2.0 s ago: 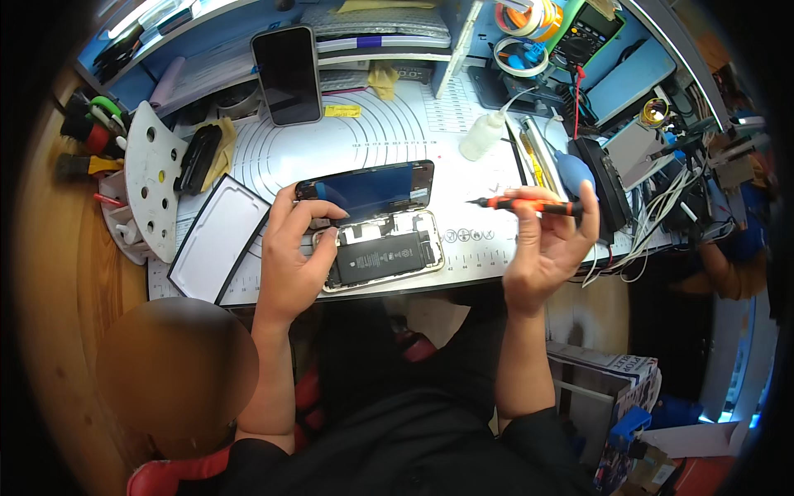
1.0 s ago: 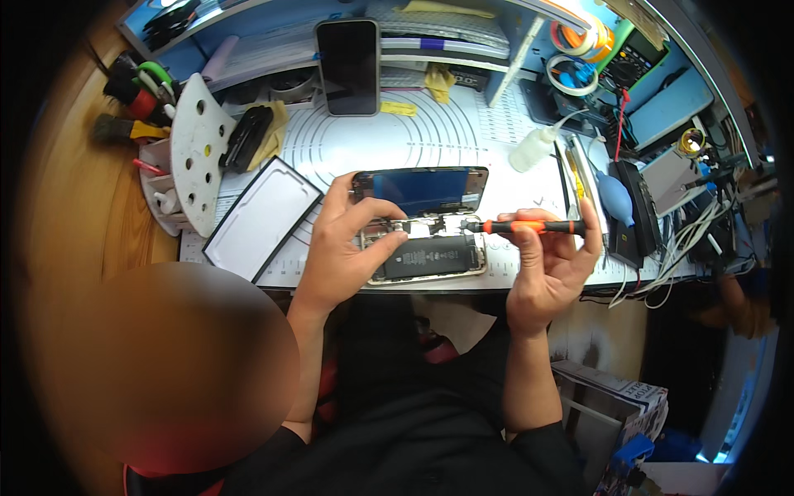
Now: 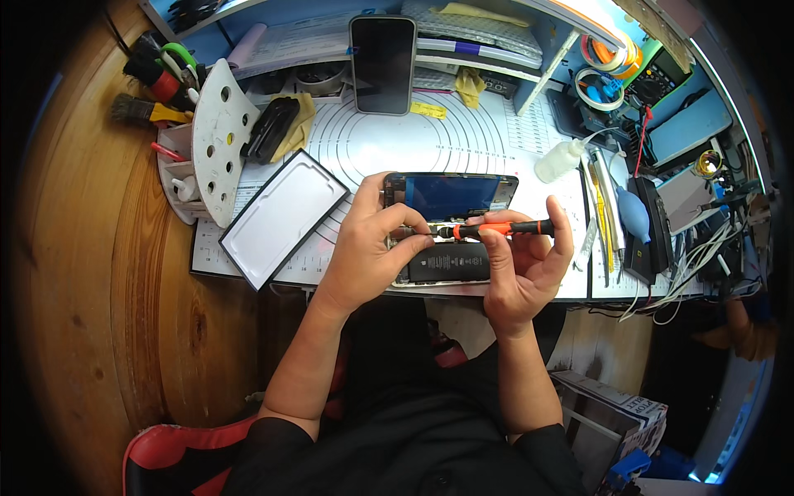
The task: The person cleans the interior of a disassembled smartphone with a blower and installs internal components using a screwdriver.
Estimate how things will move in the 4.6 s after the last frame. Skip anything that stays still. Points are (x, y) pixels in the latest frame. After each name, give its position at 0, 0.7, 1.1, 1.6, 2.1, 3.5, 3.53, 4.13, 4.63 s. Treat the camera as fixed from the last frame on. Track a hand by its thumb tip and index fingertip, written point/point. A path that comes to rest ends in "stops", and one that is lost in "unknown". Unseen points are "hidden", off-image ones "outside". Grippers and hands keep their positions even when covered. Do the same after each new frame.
orange and black screwdriver: hidden hidden (493, 230) (482, 229) (470, 231) (432, 214) (432, 215) (595, 248) (599, 246)
opened smartphone with hinged screen: (449, 224) (449, 223) (449, 224) (448, 222) (446, 224) (429, 252) (430, 252) (448, 227) (447, 224)
left hand: (429, 243)/(423, 230) (428, 243)/(424, 230) (428, 242)/(423, 230) (400, 233)/(419, 200) (396, 232)/(418, 195) (394, 229)/(416, 190) (392, 229)/(414, 190) (388, 232)/(407, 196) (384, 229)/(403, 196)

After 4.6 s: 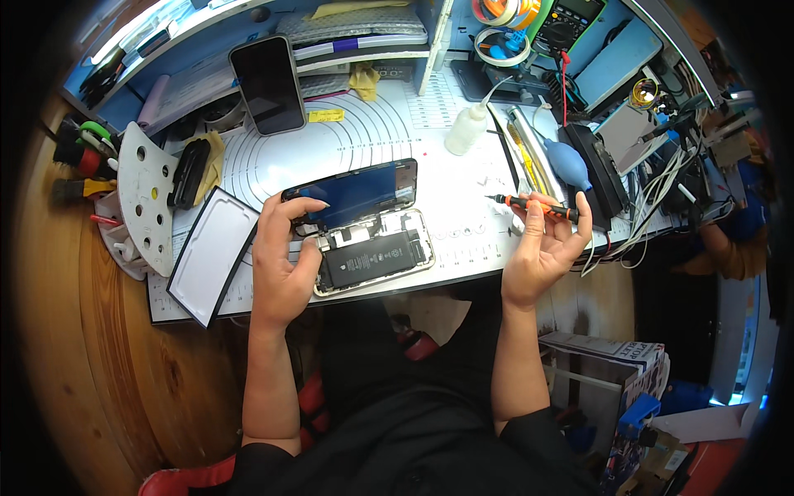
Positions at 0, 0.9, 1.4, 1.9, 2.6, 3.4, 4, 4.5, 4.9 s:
orange and black screwdriver: (533, 206) (400, 225) (399, 226) (390, 218) (377, 208) (328, 202) (327, 198) (369, 192) (418, 205)
opened smartphone with hinged screen: (365, 223) (358, 223) (360, 223) (359, 223) (355, 233) (350, 244) (352, 241) (361, 229) (362, 228)
left hand: (305, 243)/(314, 207) (347, 245)/(336, 234) (344, 243)/(335, 233) (344, 244)/(336, 233) (308, 238)/(305, 174) (308, 237)/(302, 172) (309, 237)/(305, 177) (309, 231)/(307, 178) (306, 223)/(302, 182)
right hand: (534, 206)/(578, 191) (404, 234)/(449, 193) (403, 233)/(449, 191) unknown

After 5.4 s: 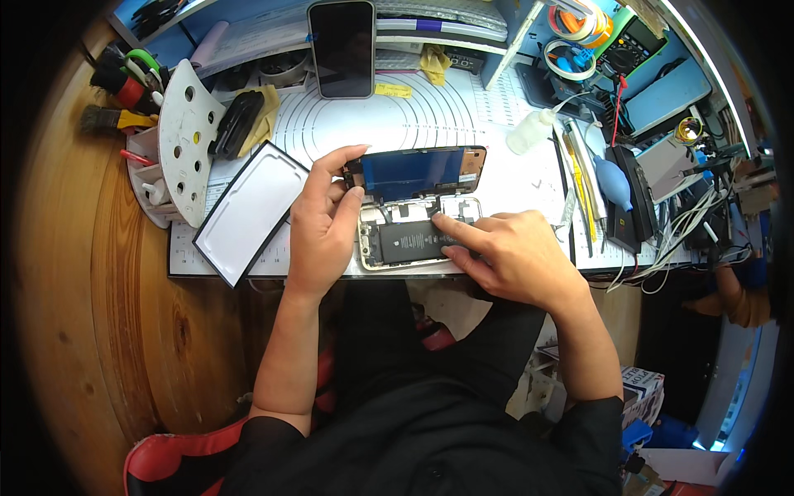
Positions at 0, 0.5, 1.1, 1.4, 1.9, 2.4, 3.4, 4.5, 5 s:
orange and black screwdriver: (518, 213) (534, 226) (542, 208) (543, 204) (547, 193) (548, 191) (490, 180) (501, 202) (505, 212)
opened smartphone with hinged screen: (418, 206) (418, 204) (418, 203) (419, 202) (420, 204) (421, 204) (406, 192) (409, 201) (408, 201)
small metal bracket: (536, 184) (535, 181) (535, 179) (532, 176) (534, 172) (536, 171) hidden (413, 209) (411, 211)
left hand: (357, 191)/(360, 150) (356, 192)/(358, 149) (354, 191)/(355, 140) (365, 195)/(372, 164) (372, 197)/(379, 180) (373, 198)/(382, 182) (375, 195)/(379, 194) (375, 199)/(382, 192) (377, 201)/(383, 191)
right hand: (457, 249)/(447, 223) (514, 221)/(517, 205) (548, 202)/(548, 193) (549, 200)/(544, 186) (545, 188)/(544, 177) (542, 185)/(545, 176) (415, 221)/(407, 202) (426, 233)/(432, 229) (426, 235)/(430, 229)

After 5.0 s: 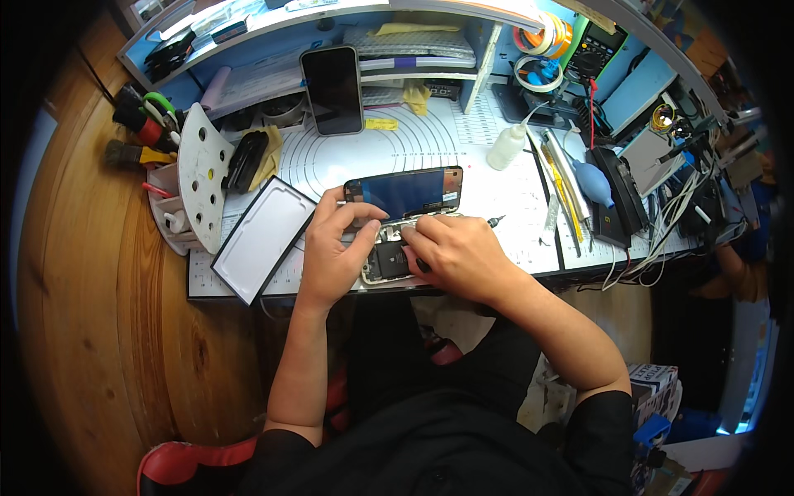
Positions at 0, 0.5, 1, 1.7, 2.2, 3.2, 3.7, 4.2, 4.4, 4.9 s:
orange and black screwdriver: (490, 223) (489, 221) (489, 227) (473, 220) (566, 234) (560, 231) stops
flat gray pry tool: hidden hidden hidden hidden hidden (582, 193) (387, 312) (358, 291) (359, 289) (364, 287)
right hand: (419, 251)/(423, 246) (418, 249)/(423, 244) (419, 252)/(424, 250) (465, 232)/(464, 203) (557, 248)/(559, 230) (590, 209)/(594, 201) (391, 311)/(384, 302) (365, 285)/(356, 283) (365, 283)/(356, 281) (369, 279)/(362, 277)

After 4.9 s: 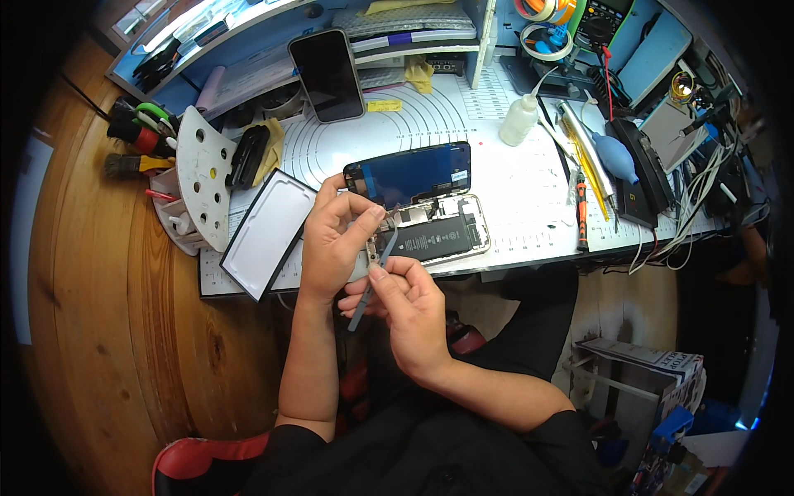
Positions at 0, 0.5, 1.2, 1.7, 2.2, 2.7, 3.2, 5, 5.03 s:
flat gray pry tool: (373, 278) (378, 275) (397, 265) (415, 236) (416, 237) (485, 234) (477, 232) (469, 228) (469, 228)
left hand: (378, 213)/(380, 216) (379, 214)/(380, 216) (376, 217)/(378, 220) (376, 221)/(378, 222) (376, 220)/(378, 222) (370, 209)/(361, 156) (358, 206)/(348, 160) stops
right hand: (377, 269)/(371, 267) (383, 265)/(376, 261) (399, 258)/(391, 252) (430, 243)/(420, 246) (430, 243)/(421, 246) (496, 235)/(484, 236) (485, 236)/(478, 244) (472, 235)/(469, 242) (472, 235)/(469, 241)

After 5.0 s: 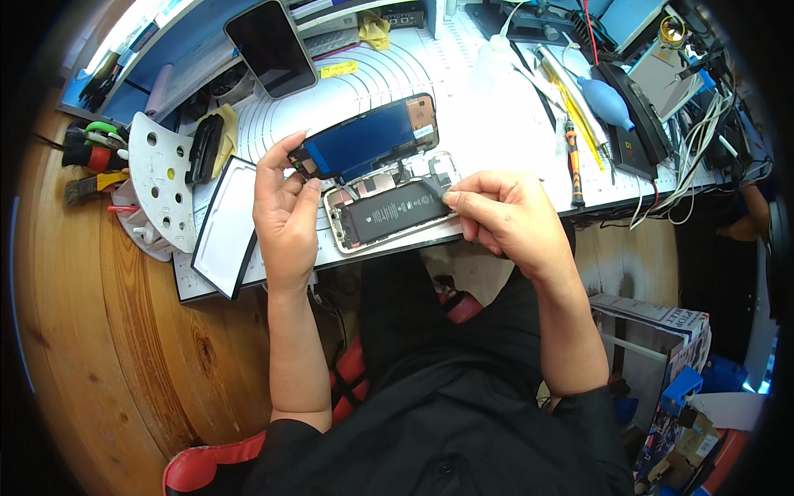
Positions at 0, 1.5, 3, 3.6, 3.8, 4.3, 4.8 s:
orange and black screwdriver: (573, 159) (573, 159) (573, 159) (602, 161) (617, 143) (563, 128) (447, 156)
flat gray pry tool: (439, 191) (420, 217) (604, 147) (598, 158) stops
left hand: (314, 181)/(299, 134) (317, 184)/(297, 137) (319, 181)/(304, 134) (320, 182)/(301, 133) (318, 183)/(301, 135) (326, 187)/(335, 169) (361, 197)/(354, 176)
right hand: (449, 197)/(447, 205) (414, 236)/(416, 181) (594, 150)/(603, 135) (609, 164)/(613, 169) (618, 145)/(630, 138) (573, 130)/(591, 115) (480, 152)/(503, 109)

